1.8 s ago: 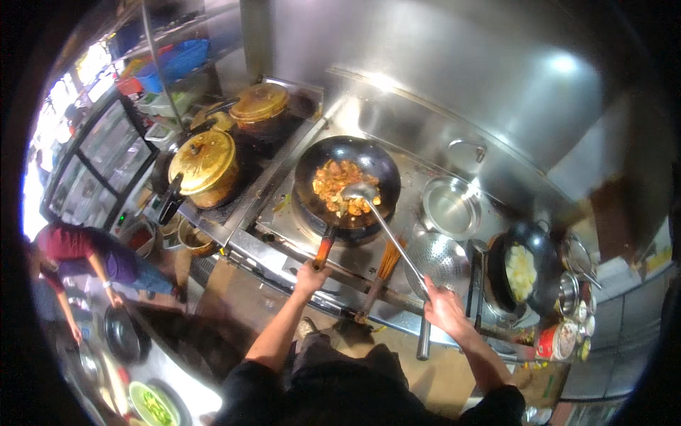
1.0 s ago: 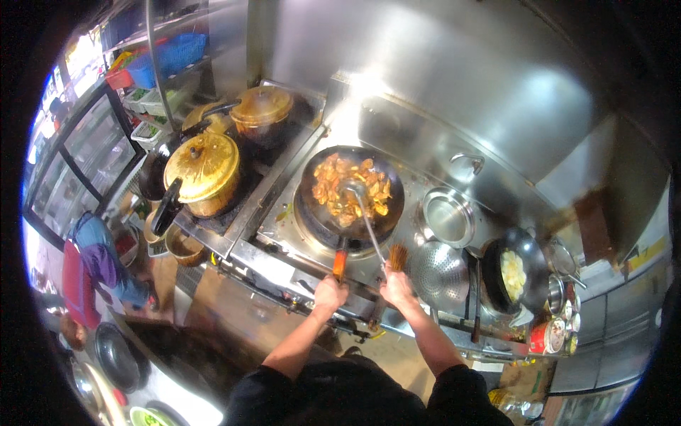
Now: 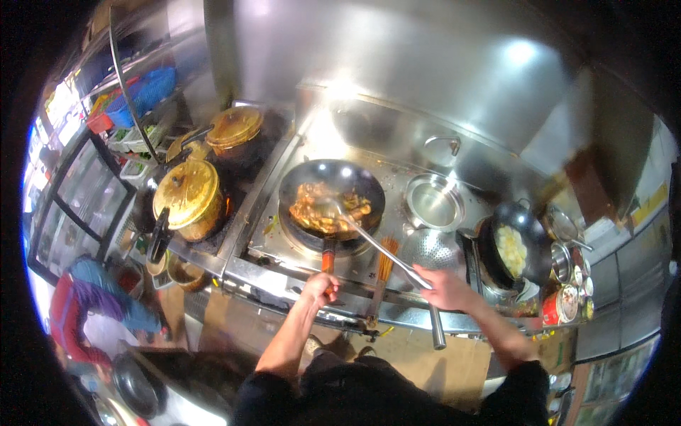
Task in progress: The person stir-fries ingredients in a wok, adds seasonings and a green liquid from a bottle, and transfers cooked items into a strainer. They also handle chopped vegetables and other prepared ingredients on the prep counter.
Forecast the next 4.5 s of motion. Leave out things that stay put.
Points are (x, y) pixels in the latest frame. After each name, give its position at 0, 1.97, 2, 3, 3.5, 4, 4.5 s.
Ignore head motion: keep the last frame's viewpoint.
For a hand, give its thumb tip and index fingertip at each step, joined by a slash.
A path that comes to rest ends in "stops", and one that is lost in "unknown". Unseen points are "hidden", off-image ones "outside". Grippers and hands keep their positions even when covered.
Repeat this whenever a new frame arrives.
long-handled metal ladle: (372, 242) (386, 211) (388, 211) (349, 228) (372, 256) (382, 257) (377, 238)
left hand: (336, 279)/(333, 280) (342, 278)/(342, 278) (344, 277)/(344, 278) (341, 279)/(342, 280) (343, 291)/(344, 287) (342, 281)/(339, 282) (334, 279)/(335, 281)
right hand: (425, 293)/(416, 267) (414, 253)/(409, 230) (413, 255)/(409, 231) (387, 265)/(380, 241) (427, 295)/(414, 270) (437, 290)/(422, 268) (423, 283)/(418, 259)

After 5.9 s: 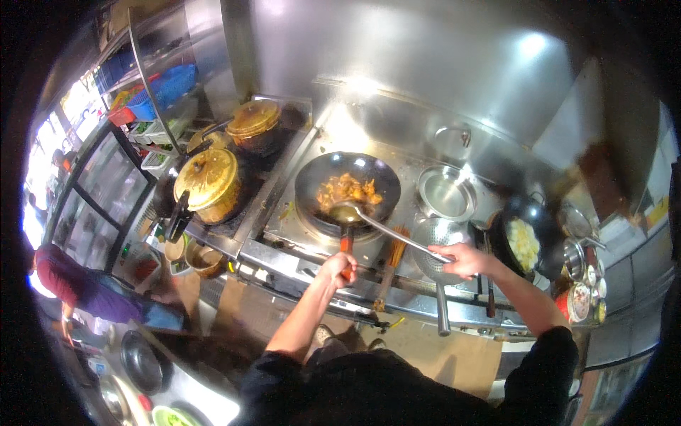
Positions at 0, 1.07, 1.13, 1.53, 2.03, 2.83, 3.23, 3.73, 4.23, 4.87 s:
long-handled metal ladle: (392, 233) (389, 225) (387, 212) (369, 226) (364, 234) stops
left hand: (355, 263)/(352, 265) (348, 263)/(347, 263) (346, 261)/(345, 262) (360, 322)/(354, 311) (358, 323)/(346, 314) outside outside outside outside outside
right hand: (449, 269)/(433, 246) (433, 269)/(429, 246) (426, 256)/(422, 233) (392, 288)/(399, 263) (428, 271)/(425, 248) (364, 386)/(363, 384) (380, 415)/(383, 407) outside outside outside

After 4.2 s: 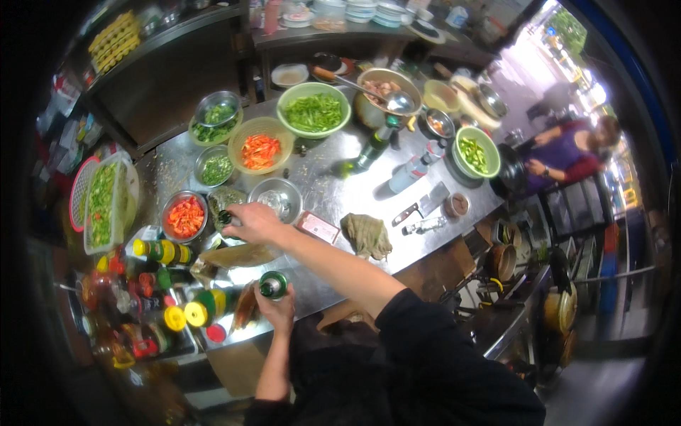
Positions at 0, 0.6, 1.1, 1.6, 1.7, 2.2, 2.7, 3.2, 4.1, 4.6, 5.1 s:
green beer bottle: (373, 147) (379, 140) (358, 123) (372, 183) (374, 192) (390, 297) (383, 287) (497, 363) (501, 422) (490, 418) (481, 421)
left hand: (288, 287)/(263, 279) (308, 323)/(285, 309) (311, 327)/(301, 312) (349, 301)/(341, 287) (357, 297)/(345, 276) (384, 319)/(381, 300) (367, 303)/(372, 295) (471, 367)/(485, 354) (480, 423)/(494, 412) (474, 417)/(483, 408) (467, 415)/(478, 407)
right hand: (228, 234)/(230, 209) (365, 139)/(392, 132) (357, 136)/(370, 128) (367, 206)/(373, 194) (368, 221)/(375, 205) (380, 295)/(393, 287) (379, 293)/(384, 292) (514, 368)/(511, 367) (501, 416)/(504, 420) outside outside

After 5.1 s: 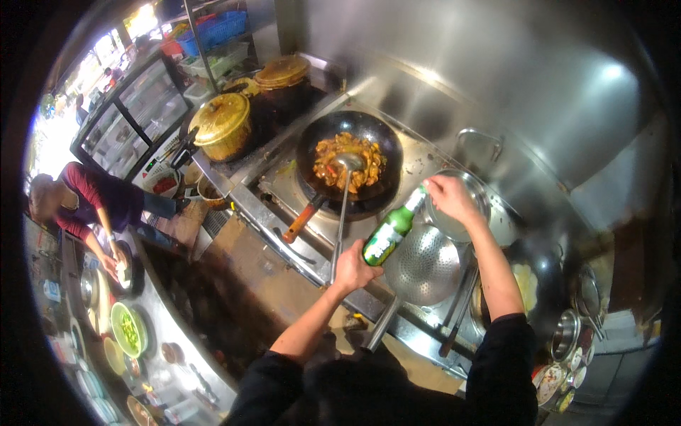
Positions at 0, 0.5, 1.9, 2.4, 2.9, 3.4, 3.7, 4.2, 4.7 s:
green beer bottle: (392, 229) (389, 212) hidden hidden (349, 148) (386, 207) (387, 203) (391, 211) (400, 187)
silver metal opener tool: (204, 383) (204, 383) (204, 383) (209, 387) outside (421, 171) (418, 158) (433, 161) (481, 313)
left hand: (380, 268)/(367, 245) (371, 249)/(372, 240) (390, 227)/(394, 209) (400, 211)/(404, 197) (347, 186)/(354, 186) (357, 249)/(364, 216) (357, 244)/(364, 210) (361, 245)/(369, 213) (377, 225)/(381, 196)
right hand: (429, 182)/(428, 182) (439, 301)/(449, 295) (263, 356)/(268, 353) (203, 362)/(196, 370) (326, 405)/(337, 407) (426, 209)/(443, 199) (424, 198)/(440, 188) (453, 205)/(469, 200) (470, 328)/(480, 320)

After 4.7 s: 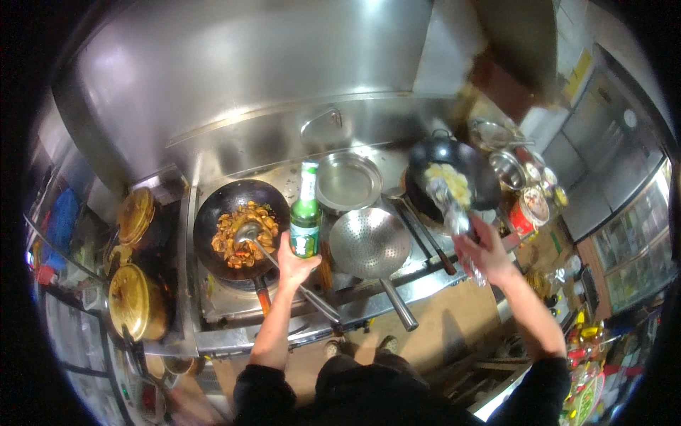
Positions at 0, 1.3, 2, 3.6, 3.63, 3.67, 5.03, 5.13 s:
green beer bottle: (305, 214) (316, 213) (259, 253) (238, 235) (243, 236) (247, 238) (232, 207) (234, 206)
silver metal opener tool: (454, 222) (411, 153) (512, 312) hidden hidden hidden hidden hidden
left hand: (318, 255)/(299, 234) (326, 259)/(309, 236) (254, 248)/(267, 246) (224, 228)/(237, 220) (226, 230)/(238, 222) (230, 231)/(242, 223) (358, 425)/(360, 425) (357, 425)/outside
right hand: (455, 238)/(454, 227) (417, 175)/(425, 163) (505, 325)/(504, 323) (327, 287)/(325, 243) (302, 280)/(295, 232) (286, 275)/(276, 226) (224, 202)/(220, 186) (227, 200)/(222, 185)

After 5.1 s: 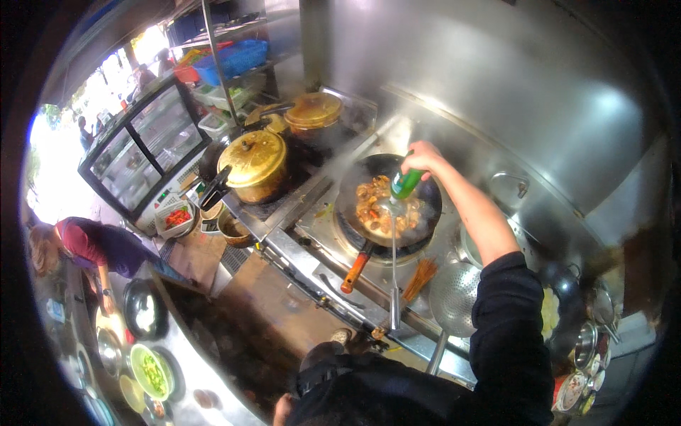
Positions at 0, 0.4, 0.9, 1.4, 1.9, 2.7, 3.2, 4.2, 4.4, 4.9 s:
green beer bottle: (406, 180) (407, 182) (404, 184) (407, 162) (418, 177) (417, 175) (417, 167) (409, 173) (408, 172) (413, 167)
left hand: (292, 396)/(289, 394) (274, 389)/(279, 389) (280, 389)/(287, 388) (282, 389)/(288, 389) (277, 385)/(282, 385) (307, 367)/(312, 363) (308, 366)/(312, 363) (309, 367)/(314, 362) (309, 368)/(315, 360) (310, 369)/(312, 355)
right hand: (407, 171)/(410, 157) (405, 170)/(408, 160) (404, 172)/(406, 159) (409, 158)/(412, 145) (417, 164)/(422, 145) (421, 162)/(426, 149) (420, 155)/(426, 142) (418, 163)/(423, 146) stops

